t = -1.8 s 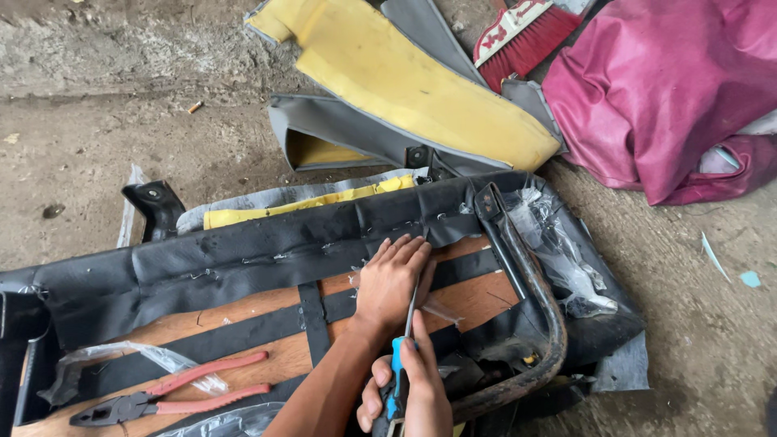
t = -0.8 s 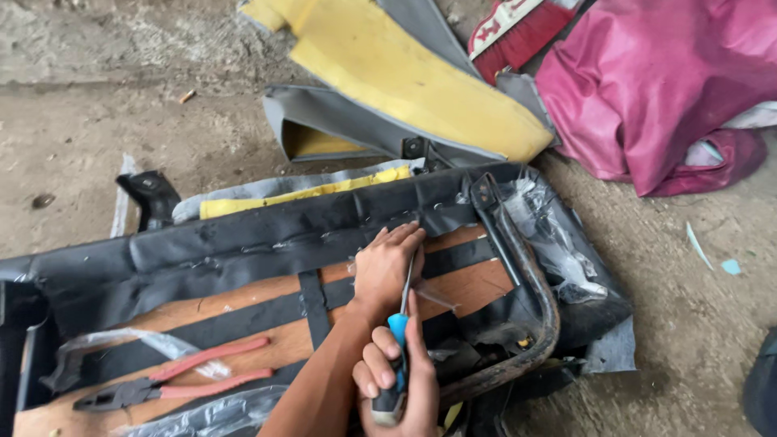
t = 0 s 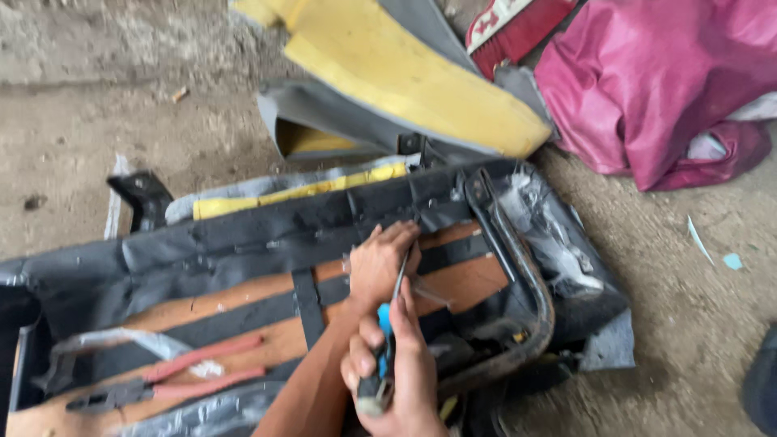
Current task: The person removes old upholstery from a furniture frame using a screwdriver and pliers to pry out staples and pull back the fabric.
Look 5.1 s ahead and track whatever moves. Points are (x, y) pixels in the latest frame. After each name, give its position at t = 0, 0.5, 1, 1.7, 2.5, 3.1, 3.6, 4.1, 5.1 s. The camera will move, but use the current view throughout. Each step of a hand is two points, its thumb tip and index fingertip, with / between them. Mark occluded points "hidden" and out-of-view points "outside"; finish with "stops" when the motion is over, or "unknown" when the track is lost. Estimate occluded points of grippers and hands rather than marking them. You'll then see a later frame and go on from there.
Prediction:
blue and black handled screwdriver: (390, 310) (383, 311) (386, 323) (383, 308) (386, 315) (374, 327) (366, 320) (363, 317) (348, 342)
left hand: (417, 247)/(417, 229) (414, 243)/(414, 228) (415, 244)/(414, 234) (405, 235)/(406, 228) (406, 237)/(407, 227) (394, 248)/(391, 240) (388, 245)/(387, 240) (384, 240)/(385, 234) (361, 267)/(363, 246)
right hand: (405, 306)/(397, 278) (402, 300)/(386, 288) (403, 316)/(394, 280) (389, 303)/(392, 276) (400, 302)/(391, 280) (373, 332)/(384, 296) (360, 320)/(376, 294) (369, 317)/(365, 279) (346, 342)/(354, 308)

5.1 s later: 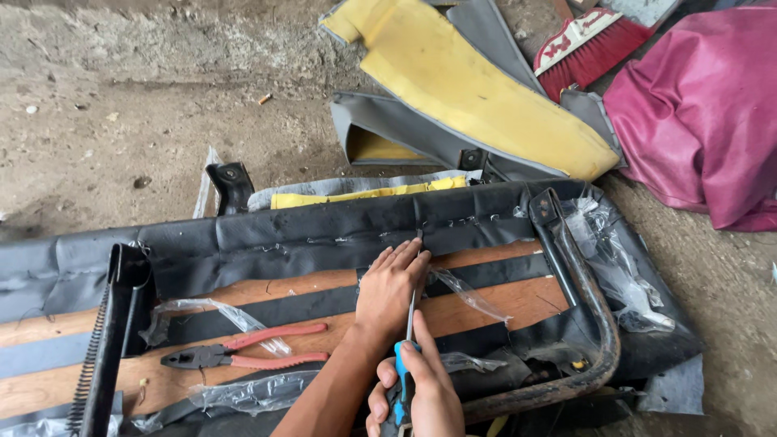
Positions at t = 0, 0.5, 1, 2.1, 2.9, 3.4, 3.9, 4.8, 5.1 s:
blue and black handled screwdriver: (407, 342) (400, 331) (391, 338) (382, 344) (379, 354) (369, 346) (354, 351) (331, 370) (318, 364)
left hand: (421, 273)/(425, 254) (421, 267)/(421, 257) (423, 267)/(421, 255) (396, 266)/(393, 257) (393, 271)/(387, 266) (387, 265)/(383, 262) (388, 269)/(383, 263) (344, 290)/(343, 269) (341, 278)/(340, 250)
right hand: (407, 341)/(413, 311) (393, 326)/(408, 296) (395, 337)/(404, 296) (390, 341)/(377, 307) (381, 352)/(381, 320) (374, 346)/(373, 310) (367, 351)/(369, 310) (336, 362)/(335, 329) (312, 363)/(328, 325)

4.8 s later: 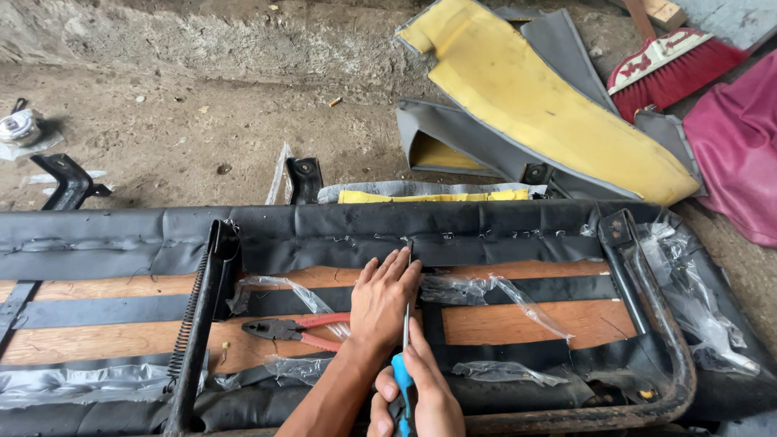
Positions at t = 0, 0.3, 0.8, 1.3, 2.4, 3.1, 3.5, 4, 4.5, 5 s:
blue and black handled screwdriver: (403, 352) (391, 346) (401, 347) (390, 352) (383, 352) (409, 339) (384, 351) (386, 354) (383, 351) (488, 325)
left hand: (416, 280)/(415, 261) (414, 269)/(414, 243) (414, 276)/(414, 256) (415, 269)/(415, 248) (400, 273)/(402, 246) (404, 279)/(408, 263) (402, 282)/(407, 265) (398, 284)/(393, 276) (391, 280)/(387, 269) (373, 258)/(375, 233)
right hand: (411, 344)/(405, 316) (387, 343)/(399, 311) (403, 339)/(407, 314) (392, 344)/(402, 309) (375, 352)/(390, 321) (414, 326)/(403, 297) (369, 354)/(388, 319) (386, 352)/(389, 322) (377, 346)/(383, 315) (473, 338)/(487, 314)

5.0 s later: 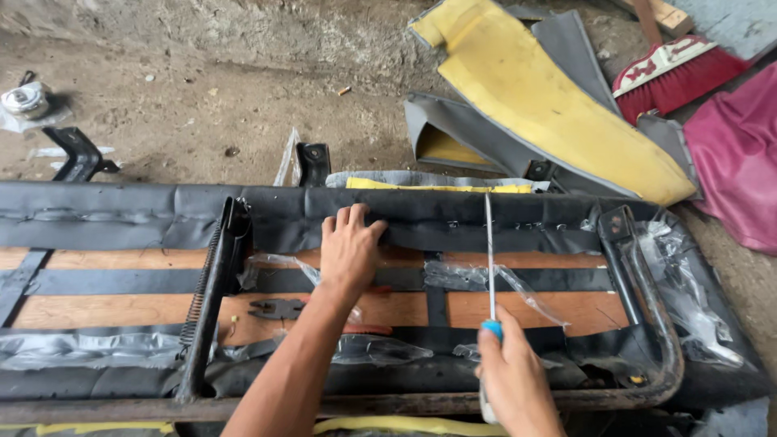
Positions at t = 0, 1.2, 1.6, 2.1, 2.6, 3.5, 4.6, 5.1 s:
blue and black handled screwdriver: (492, 318) (439, 292) stops
black vinyl upholstery cover: (432, 222) (427, 192) (417, 210) (429, 210) (429, 215) (426, 208) (427, 207) (419, 196)
left hand: (380, 248)/(383, 223) (403, 197)/(406, 182) (385, 219)/(393, 202) (406, 217)/(413, 204) (409, 216)/(412, 210) (409, 216)/(411, 207) (410, 215)/(424, 190) (408, 193)/(426, 188)
right hand: (478, 330)/(492, 307) (427, 200)/(427, 193) (427, 231)/(429, 210) (435, 223)/(435, 215) (425, 237)/(432, 215) (434, 225)/(433, 210) (432, 218)/(432, 198) (426, 275)/(440, 236)

